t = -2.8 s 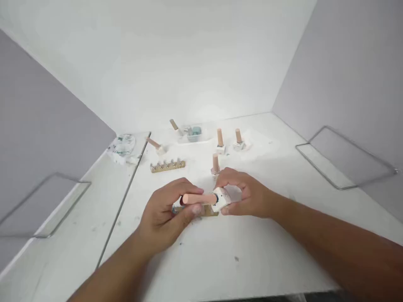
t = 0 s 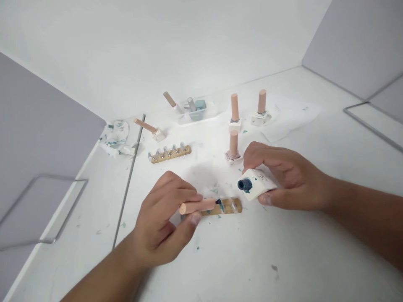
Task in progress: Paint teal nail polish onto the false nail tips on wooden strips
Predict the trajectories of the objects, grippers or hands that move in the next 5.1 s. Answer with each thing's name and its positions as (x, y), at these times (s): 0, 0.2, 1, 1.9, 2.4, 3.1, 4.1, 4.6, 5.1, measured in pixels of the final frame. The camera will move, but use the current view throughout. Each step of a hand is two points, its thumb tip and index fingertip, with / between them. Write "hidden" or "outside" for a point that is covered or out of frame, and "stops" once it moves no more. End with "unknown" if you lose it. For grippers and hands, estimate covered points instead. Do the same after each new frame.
peach polish cap with brush: (199, 206) (198, 202) (197, 203) (194, 212) (208, 205) (209, 203) (209, 207) (211, 207) (199, 205)
white square bottle of teal polish: (256, 184) (255, 183) (255, 182) (248, 192) (251, 191) (249, 190) (248, 194) (248, 195) (254, 182)
left hand: (193, 209)/(205, 203) (193, 205)/(205, 199) (192, 206)/(203, 200) (187, 216)/(196, 203) (198, 209)/(210, 198) (196, 208)/(207, 202) (199, 212)/(208, 207) (201, 213)/(209, 206) (191, 207)/(198, 209)
right hand: (255, 196)/(254, 183) (255, 198)/(255, 183) (255, 195)/(252, 180) (245, 205)/(240, 189) (248, 210)/(240, 187) (245, 203)/(246, 183) (246, 212)/(240, 184) (246, 214)/(241, 187) (253, 203)/(246, 181)

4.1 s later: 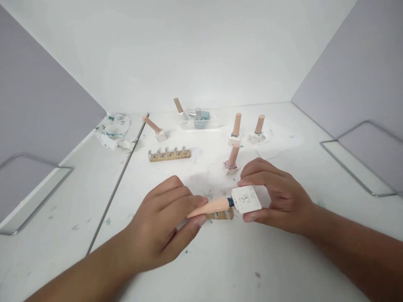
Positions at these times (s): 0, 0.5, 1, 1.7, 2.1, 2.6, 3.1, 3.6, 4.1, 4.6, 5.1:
peach polish cap with brush: (209, 207) (211, 208) (198, 206) (193, 211) (192, 213) (192, 212) (193, 213) (190, 210) (190, 208) (191, 199) (190, 203)
white square bottle of teal polish: (246, 199) (245, 200) (250, 190) (248, 188) stops
left hand: (198, 212)/(209, 207) (200, 213)/(209, 206) (190, 207)/(198, 208) (185, 210)/(191, 215) (185, 212)/(189, 217) (185, 211)/(191, 216) (189, 213)/(194, 216) (182, 208)/(191, 212) (180, 209)/(189, 210) (184, 202)/(190, 201) (183, 203)/(189, 204)
right hand: (241, 215)/(239, 189) (241, 217)/(239, 192) (247, 208)/(243, 189) (246, 203)/(242, 184) (247, 202)/(244, 182) stops

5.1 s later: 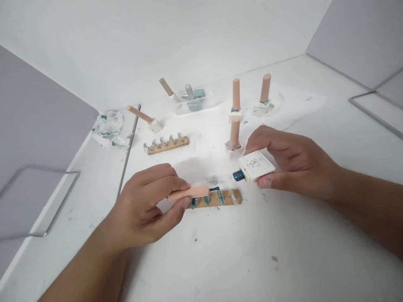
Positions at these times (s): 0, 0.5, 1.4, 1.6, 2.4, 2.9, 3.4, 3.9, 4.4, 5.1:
peach polish cap with brush: (190, 193) (193, 197) (201, 204) (203, 204) (204, 214) (201, 213) (205, 207) (199, 209) (191, 194) (196, 188)
left hand: (182, 194)/(188, 195) (183, 198)/(194, 194) (184, 205)/(207, 198) (184, 208)/(210, 202) (186, 214)/(220, 204) (188, 213)/(209, 207) (199, 206)/(209, 202) (189, 209)/(209, 203) (188, 195)/(200, 194) (196, 184)/(210, 194)
right hand: (253, 184)/(248, 161) (252, 183)/(249, 162) (250, 184)/(253, 166) (249, 185)/(253, 165) (250, 183)/(255, 167) (250, 184)/(252, 166) (249, 186)/(251, 168) (250, 186)/(252, 166) (251, 183)/(248, 163) (251, 180)/(245, 159)

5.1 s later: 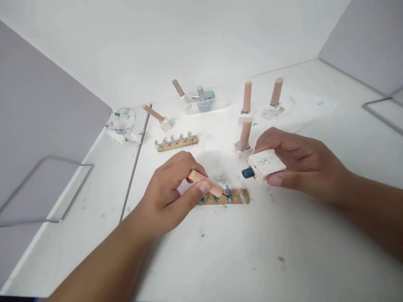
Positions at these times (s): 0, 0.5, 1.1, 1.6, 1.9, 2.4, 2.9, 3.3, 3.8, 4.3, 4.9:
peach polish cap with brush: (207, 183) (199, 181) (207, 183) (207, 182) (201, 184) (197, 190) (212, 189) (225, 190) (226, 192) (216, 190) (216, 192)
left hand: (207, 180)/(221, 189) (197, 176)/(207, 188) (204, 179)/(215, 190) (208, 178)/(220, 187) (197, 178)/(205, 187) (187, 195)/(199, 179) (207, 197)/(216, 180) (214, 196)/(225, 184) (219, 198)/(229, 186) (209, 189)/(216, 187) (209, 193)/(217, 189)
right hand: (261, 179)/(255, 158) (261, 175)/(256, 159) (262, 175)/(257, 160) (262, 175)/(255, 158) (264, 174)/(255, 157) (269, 177)/(249, 161) (272, 183)/(248, 167) (269, 186)/(256, 169) (270, 190)/(258, 172) (268, 177)/(261, 163) (265, 179)/(262, 165)

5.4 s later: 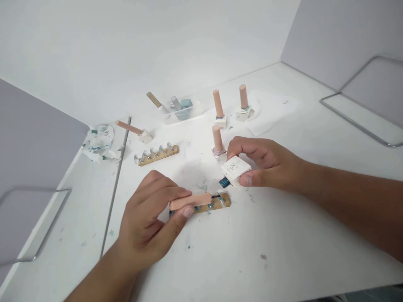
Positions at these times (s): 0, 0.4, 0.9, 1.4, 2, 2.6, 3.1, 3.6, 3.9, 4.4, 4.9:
peach polish cap with brush: (191, 201) (192, 202) (196, 209) (198, 215) (194, 207) (191, 208) (197, 208) (194, 212) (193, 207) (195, 199) (193, 203)
left hand: (186, 202)/(191, 200) (188, 202)/(193, 201) (189, 209)/(198, 206) (190, 214)/(200, 209) (188, 208)/(193, 203) (185, 211)/(192, 206) (189, 210)/(198, 205) (188, 210)/(196, 206) (189, 206)/(195, 203) (190, 201)/(194, 200) (188, 201)/(196, 201)

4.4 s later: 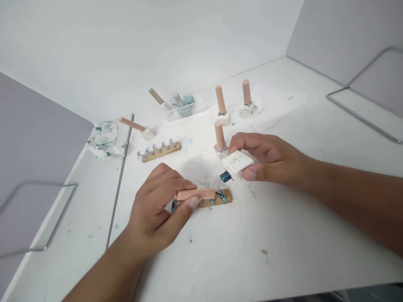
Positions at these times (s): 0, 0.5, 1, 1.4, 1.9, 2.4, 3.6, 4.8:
peach polish cap with brush: (196, 195) (194, 198) (191, 193) (190, 193) (171, 193) (182, 200) (194, 193) (188, 203)
white square bottle of teal polish: (237, 164) (237, 166) (237, 166) (237, 164) (234, 170) (233, 169) (231, 172) (238, 156)
left hand: (191, 197)/(196, 196) (190, 197)/(197, 197) (187, 192)/(192, 192) (185, 193)/(189, 194) (165, 198)/(167, 187) (173, 203)/(178, 196) (186, 200)/(193, 193) (185, 200)/(189, 205)
right hand: (236, 176)/(234, 163) (238, 175)/(234, 163) (238, 175)/(234, 163) (237, 175)/(233, 162) (235, 176)/(230, 167) (238, 172)/(229, 167) (233, 182)/(228, 172) (242, 163)/(232, 155)

